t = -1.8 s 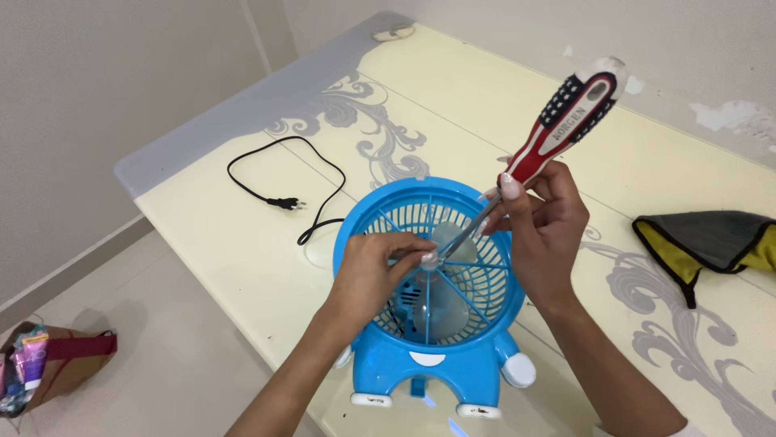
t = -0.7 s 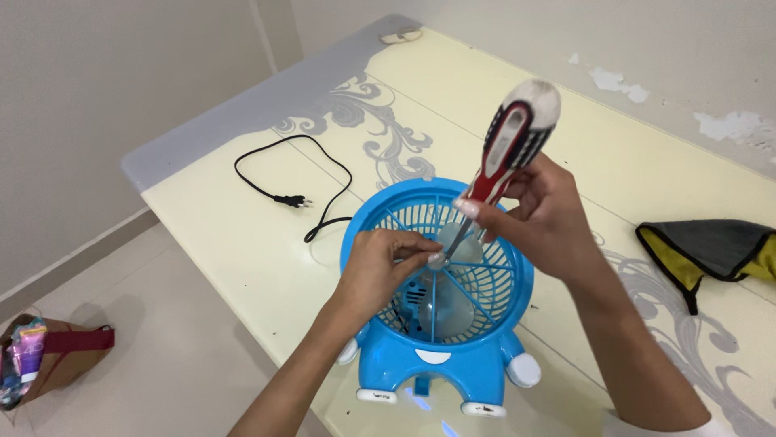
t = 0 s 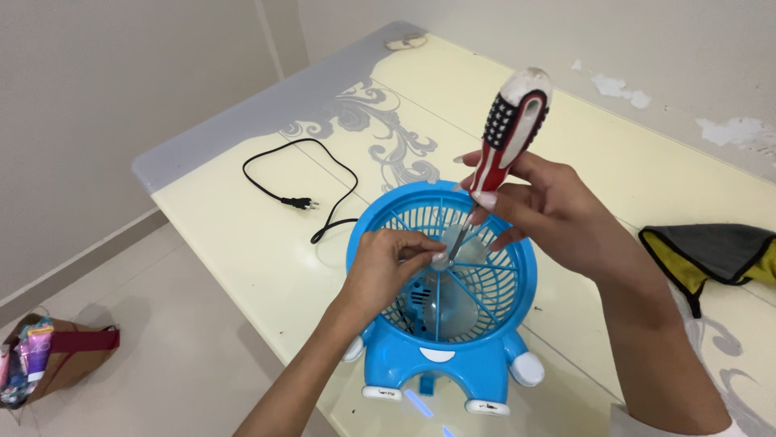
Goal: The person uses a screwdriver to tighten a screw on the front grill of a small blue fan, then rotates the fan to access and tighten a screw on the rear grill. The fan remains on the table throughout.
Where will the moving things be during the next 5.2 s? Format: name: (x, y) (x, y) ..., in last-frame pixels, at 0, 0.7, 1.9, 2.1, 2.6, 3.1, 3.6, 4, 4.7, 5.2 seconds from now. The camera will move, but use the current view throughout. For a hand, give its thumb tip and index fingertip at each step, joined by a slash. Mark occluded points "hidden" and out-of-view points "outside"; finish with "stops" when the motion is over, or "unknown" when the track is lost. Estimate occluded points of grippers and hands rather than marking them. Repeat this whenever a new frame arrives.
screwdriver with stars-and-stripes handle: (495, 168) (490, 168) (509, 180) (513, 173) (498, 180) (506, 170) (497, 180) (511, 181) (507, 168) (499, 172)
right hand: (485, 193)/(468, 165) (487, 204)/(472, 161) (464, 202)/(483, 193) (471, 207)/(472, 184) (466, 210)/(488, 190) (495, 201)/(478, 169) (457, 198)/(480, 169) (495, 211)/(477, 183) (483, 195)/(475, 158) (456, 190)/(485, 170)

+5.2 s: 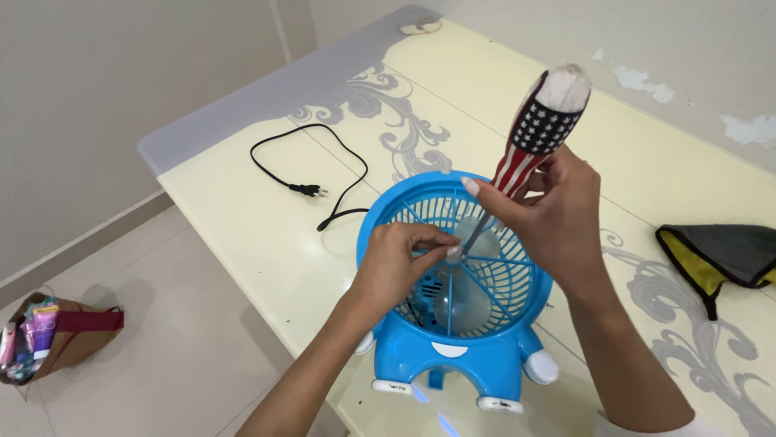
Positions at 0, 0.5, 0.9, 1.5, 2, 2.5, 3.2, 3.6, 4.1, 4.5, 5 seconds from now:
screwdriver with stars-and-stripes handle: (519, 166) (522, 170) (509, 179) (509, 172) (514, 159) (503, 175) (511, 177) (522, 166) (505, 184) (512, 181) (514, 173)
right hand: (473, 183)/(505, 163) (505, 205)/(492, 167) (473, 185)/(507, 178) (487, 209)/(485, 186) (476, 194)/(495, 154) (471, 204)/(494, 182) (490, 214)/(482, 191) (479, 178)/(506, 181) (490, 216)/(478, 192) (475, 197)/(501, 175) (496, 206)/(486, 187)

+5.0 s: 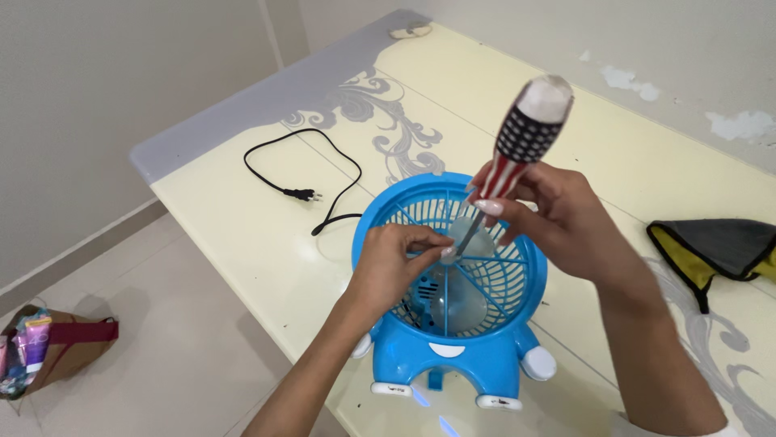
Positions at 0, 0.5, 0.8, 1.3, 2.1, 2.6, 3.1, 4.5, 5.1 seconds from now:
screwdriver with stars-and-stripes handle: (504, 172) (503, 164) (488, 176) (491, 182) (507, 167) (504, 172) (497, 175) (569, 164) (633, 135)
small blue fan with black cord: (447, 276) (447, 276) (447, 276) (447, 276) (447, 276) (447, 276) (447, 276) (443, 263) (439, 221)
left hand: (441, 252)/(449, 241) (440, 252)/(448, 239) (441, 252)/(447, 240) (439, 252)/(446, 239) (438, 251)/(445, 239) (440, 252)/(446, 240) (443, 251)/(451, 239) (467, 348)/(436, 220) (475, 278)/(462, 206)
right hand: (488, 205)/(478, 187) (469, 188)/(484, 155) (477, 212)/(465, 183) (462, 207)/(482, 177) (472, 200)/(490, 194) (487, 212)/(471, 190) (469, 205)/(478, 198) (540, 184)/(533, 172) (599, 150)/(590, 143)

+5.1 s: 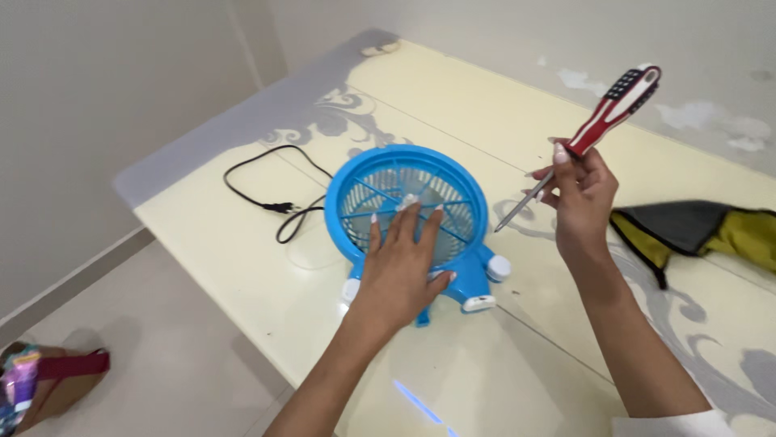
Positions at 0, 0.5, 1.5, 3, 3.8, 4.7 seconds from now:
screwdriver with stars-and-stripes handle: (588, 135) (612, 200) (619, 194) (557, 162) (566, 169) (568, 170)
small metal screw: (515, 293) (515, 293) (529, 270) (434, 234) (417, 245) (411, 229)
left hand: (451, 277)/(435, 210) (523, 323)/(534, 300) (524, 320)/(501, 277) (422, 254)/(426, 234) (414, 257)/(414, 240) (410, 249)/(397, 206)
right hand: (558, 150)/(551, 144) (585, 214)/(578, 208) (591, 207)/(584, 201) (536, 165)/(524, 157) (537, 176)/(525, 167) (533, 174)/(526, 171)

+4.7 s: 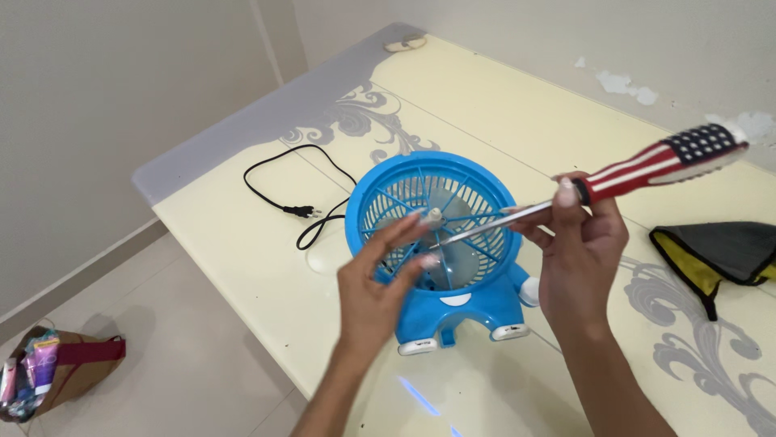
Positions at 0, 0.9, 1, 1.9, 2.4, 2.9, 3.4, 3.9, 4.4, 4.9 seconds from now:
screwdriver with stars-and-stripes handle: (604, 185) (544, 174) (536, 175) (506, 188) (482, 208) (475, 198) (499, 206) (481, 197) stops
small blue fan with black cord: (436, 242) (462, 294) stops
small metal screw: (433, 246) (448, 273) (451, 279) hidden hidden hidden hidden hidden hidden hidden
left hand: (427, 263)/(415, 216) (417, 291)/(428, 284) (417, 292)/(429, 285) (420, 291)/(429, 285) (437, 280)/(434, 258) (455, 259)/(451, 241) (462, 274)/(456, 246) (451, 259)/(457, 245) (460, 262)/(458, 238) (459, 257)/(464, 241)
right hand: (566, 188)/(555, 183) (505, 202)/(507, 187) (495, 213)/(498, 197) (473, 221)/(480, 199) (456, 241)/(467, 225) (459, 232)/(461, 198) (457, 235)/(468, 221) (480, 230)/(467, 181) (453, 229)/(473, 190) (471, 227)/(463, 176)

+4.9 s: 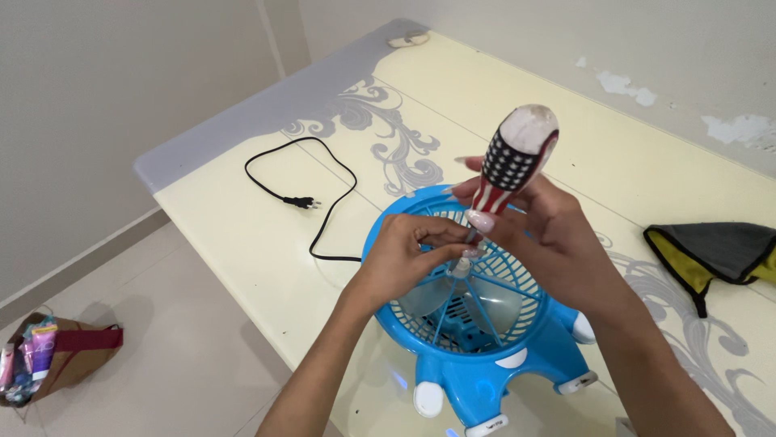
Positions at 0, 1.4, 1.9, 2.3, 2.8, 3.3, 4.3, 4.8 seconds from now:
right hand: (482, 220)/(474, 169) (457, 228)/(485, 194) (476, 223)/(466, 185) (461, 224)/(490, 197) (473, 222)/(481, 183) (470, 215)/(490, 171) (480, 236)/(469, 182) (461, 224)/(483, 186)

